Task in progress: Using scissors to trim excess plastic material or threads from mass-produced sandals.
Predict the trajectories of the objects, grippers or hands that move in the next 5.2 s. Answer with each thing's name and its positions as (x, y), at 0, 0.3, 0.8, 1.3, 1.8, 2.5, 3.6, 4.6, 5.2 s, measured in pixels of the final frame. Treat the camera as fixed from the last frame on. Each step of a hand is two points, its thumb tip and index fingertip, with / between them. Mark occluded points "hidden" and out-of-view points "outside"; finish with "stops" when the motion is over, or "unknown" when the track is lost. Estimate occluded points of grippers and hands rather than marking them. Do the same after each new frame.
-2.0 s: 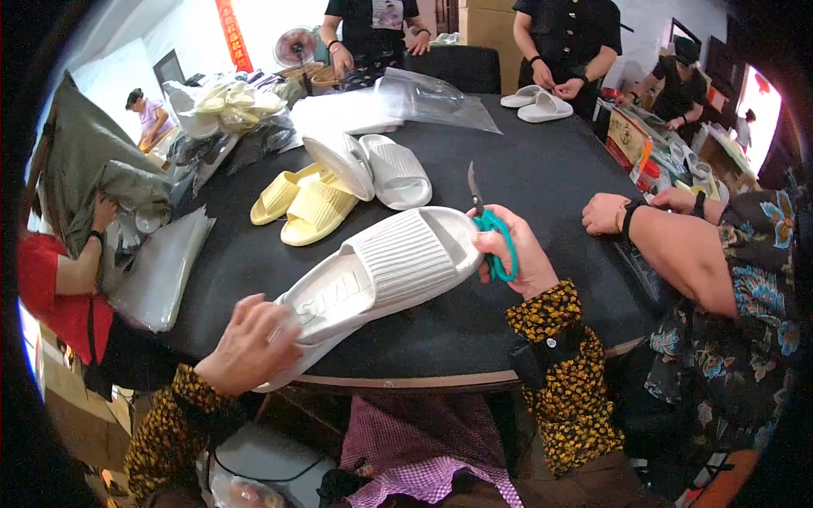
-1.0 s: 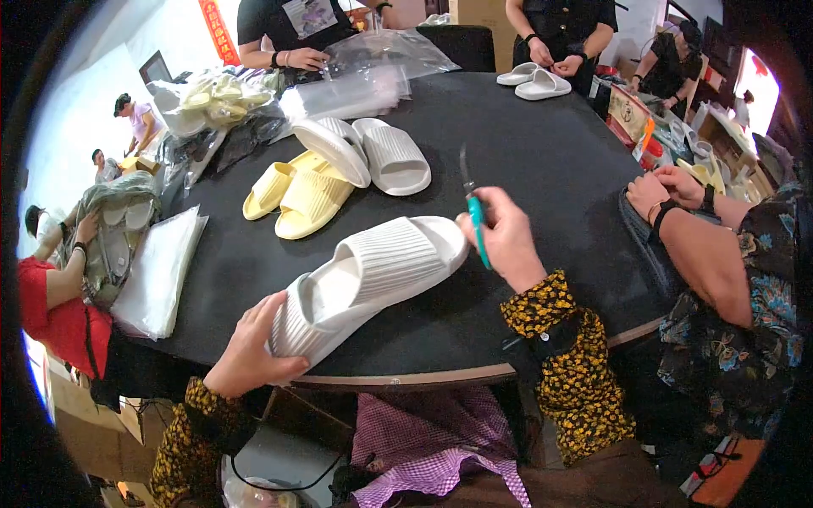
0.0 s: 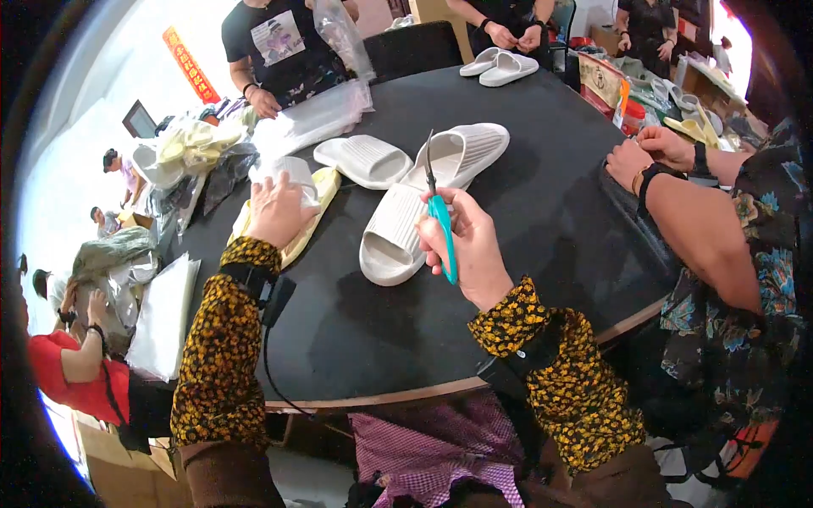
teal-handled scissors: (438, 211) (440, 214) (436, 216) (452, 217) (467, 202) (458, 208) (456, 208) (444, 213) (445, 212)
white ribbed sandal: (290, 180) (284, 175) (285, 178) (354, 158) (438, 127) (433, 132) stops
white ribbed sandal: (365, 160) (365, 160) (365, 160) (403, 156) (463, 111) (474, 121) stops
pair of yellow ribbed sandals: (295, 218) (295, 218) (295, 218) (295, 218) (295, 218) (296, 217) (321, 215) (318, 210) (307, 257)
left hand: (308, 215)/(296, 194) (290, 242)/(279, 223) (297, 234)/(284, 218) (395, 193)/(382, 190) (456, 163)/(455, 159) (254, 218)/(246, 218) (309, 199)/(301, 192) (310, 201)/(311, 199) (302, 227)/(299, 232)
right hand: (422, 220)/(422, 201) (424, 223)/(425, 200) (420, 227)/(422, 204) (429, 229)/(434, 200) (448, 207)/(454, 185) (441, 215)/(445, 193) (436, 216)/(444, 191) (420, 221)/(431, 197) (421, 220)/(433, 195)

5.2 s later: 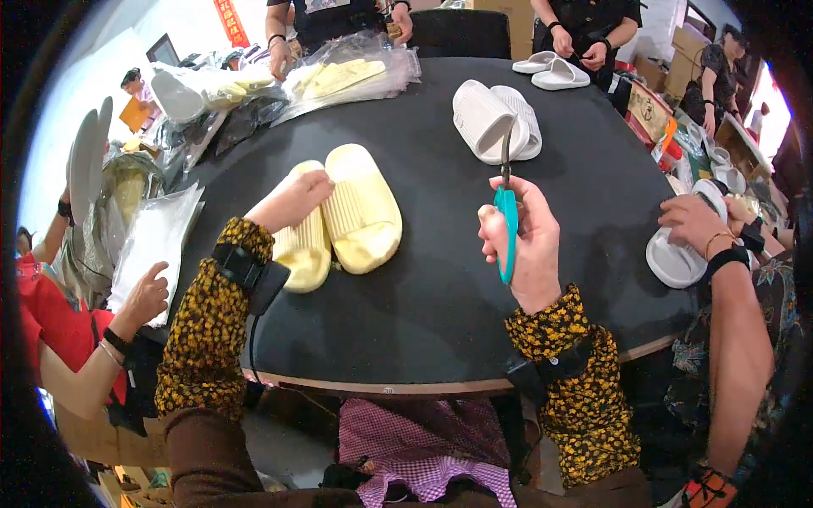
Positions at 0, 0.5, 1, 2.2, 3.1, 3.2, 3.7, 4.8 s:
teal-handled scissors: (506, 204) (504, 201) (492, 212) (400, 401) (456, 283) (452, 226) (414, 211) (418, 235)
pair of yellow ribbed sandals: (333, 218) (341, 285) (288, 272) (285, 340) (427, 238) (483, 178) (508, 214) (508, 214)
left hand: (331, 186)/(325, 190) (325, 287)/(323, 260) (269, 322)/(260, 270) (314, 420)/(277, 360) (385, 295)/(407, 237) (416, 195)/(424, 170) (351, 195)/(352, 176) (363, 200)/(370, 204)
right hand: (480, 207)/(494, 184) (479, 204)/(490, 183) (470, 217)/(479, 197) (394, 425)/(372, 388) (443, 314)/(411, 271) (431, 262)/(403, 217) (399, 226)/(391, 199) (401, 248)/(398, 231)

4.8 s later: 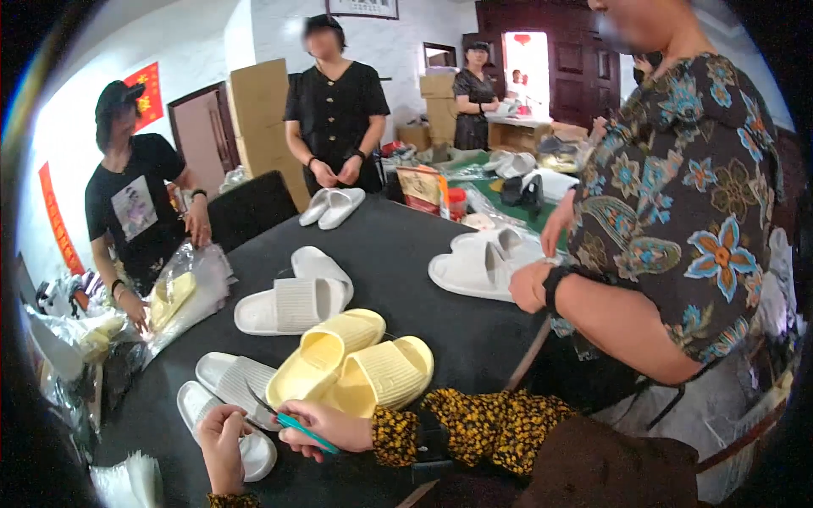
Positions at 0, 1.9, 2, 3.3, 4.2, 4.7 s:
left hand: (235, 416)/(242, 416) (234, 394)/(240, 391) (235, 394)/(240, 392) (260, 412)/(261, 411) (266, 416)/(263, 414) (267, 420)/(262, 417)
right hand: (280, 436)/(273, 424) (286, 431)/(285, 424) (286, 431)/(285, 425) (274, 413)/(273, 418) stops

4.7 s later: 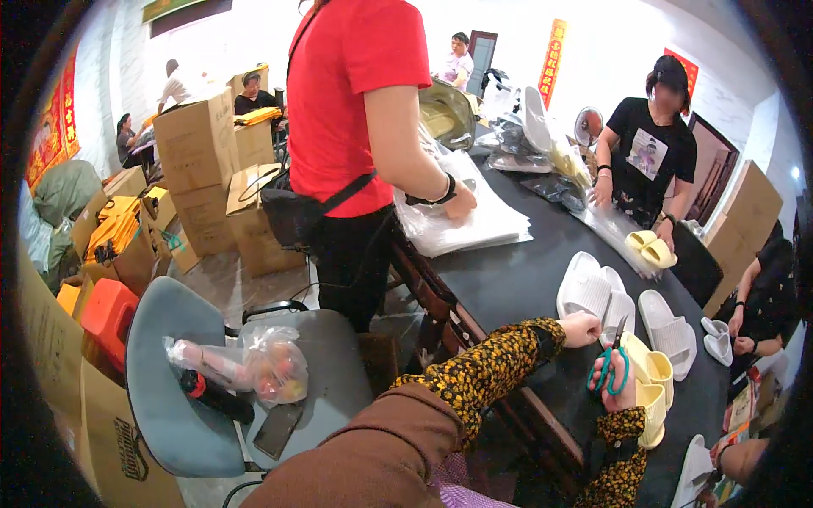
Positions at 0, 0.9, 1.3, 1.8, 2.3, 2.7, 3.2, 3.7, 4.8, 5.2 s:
thin white thread: hidden hidden hidden hidden hidden (608, 301) (606, 307) (601, 312) (525, 324) (402, 297)
left hand: (593, 339)/(594, 334) (592, 339)/(593, 335) (591, 340)/(593, 337) (589, 339)/(590, 335) (589, 311)/(589, 312) (605, 297)/(604, 299) (600, 301)/(603, 305) (601, 302)/(603, 308) (505, 275)/(511, 280) (393, 294)/(398, 295)
right hand: (618, 348)/(607, 346) (616, 348)/(607, 346) (616, 350)/(607, 347) (613, 348)/(605, 345) (602, 346)/(594, 342) (607, 345)/(592, 348) (607, 342)/(589, 343) (609, 342)/(591, 343) (616, 343)/(598, 342) (613, 348)/(596, 349)

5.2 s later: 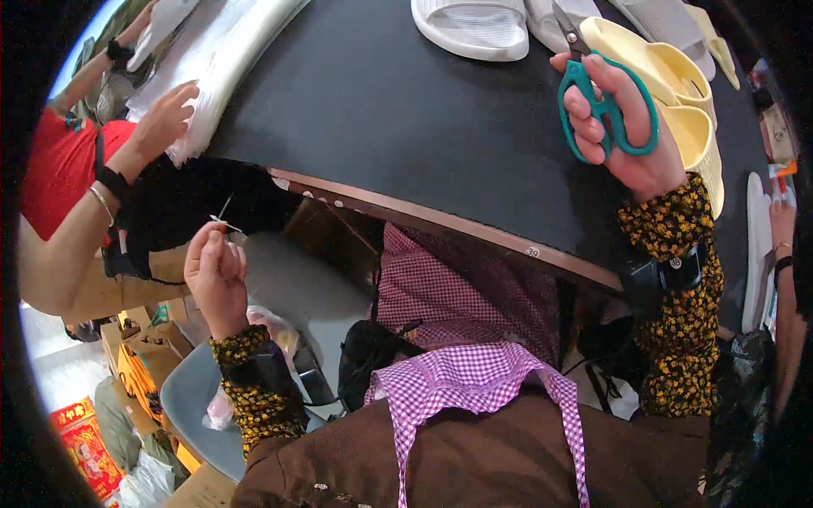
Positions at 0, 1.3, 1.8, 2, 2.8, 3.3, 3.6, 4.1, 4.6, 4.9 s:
teal-handled scissors: (594, 84) (574, 58) (593, 53) (582, 51) (554, 66) (552, 68) (558, 65) (556, 64) (558, 64) (563, 68)
pair of white ribbed sandals: (502, 23) outside outside outside outside outside outside outside (456, 8) (466, 1)
left hand: (211, 234)/(220, 221) outside outside outside outside outside (407, 4)/outside (398, 38)/outside (379, 104)/(347, 20) (397, 107)/(362, 15)
right hand: (594, 59)/(558, 68) (571, 44)/(558, 39) (587, 38)/(576, 30) (566, 48)/(579, 36) (544, 86)/(559, 53) (552, 83)/(558, 56) (552, 78)/(565, 51) (550, 82)/(564, 52) (552, 93)/(565, 51) (554, 96)/(569, 54)

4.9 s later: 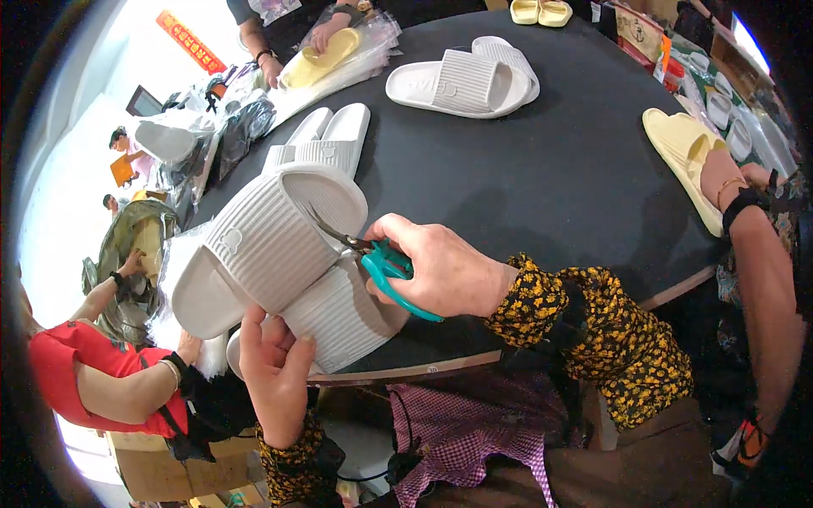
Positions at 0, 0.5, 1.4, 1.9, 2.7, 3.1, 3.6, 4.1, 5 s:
teal-handled scissors: (375, 255) (372, 255) (410, 208) (452, 183) (508, 134) (533, 112) (527, 114) (468, 158) (484, 154)
pair of white ribbed sandals: (295, 273) (295, 271) (297, 271) (337, 306) (364, 321) (365, 306) (384, 282) (370, 299) (373, 304)
left hand: (303, 339)/(265, 296) (311, 344)/(270, 293) (321, 346)/(287, 294) (351, 364)/(331, 313) (349, 409)/(341, 402) (362, 404)/(352, 398) (368, 361)/(362, 348) (368, 354)/(365, 344) (330, 378)/(293, 352)
right hand: (376, 281)/(376, 238) (376, 276)/(374, 238) (395, 233)/(400, 185) (423, 192)/(422, 165) (493, 148)/(481, 129) (520, 124)/(494, 98) (516, 125)/(501, 116) (457, 176)/(449, 159) (470, 163)/(466, 152)

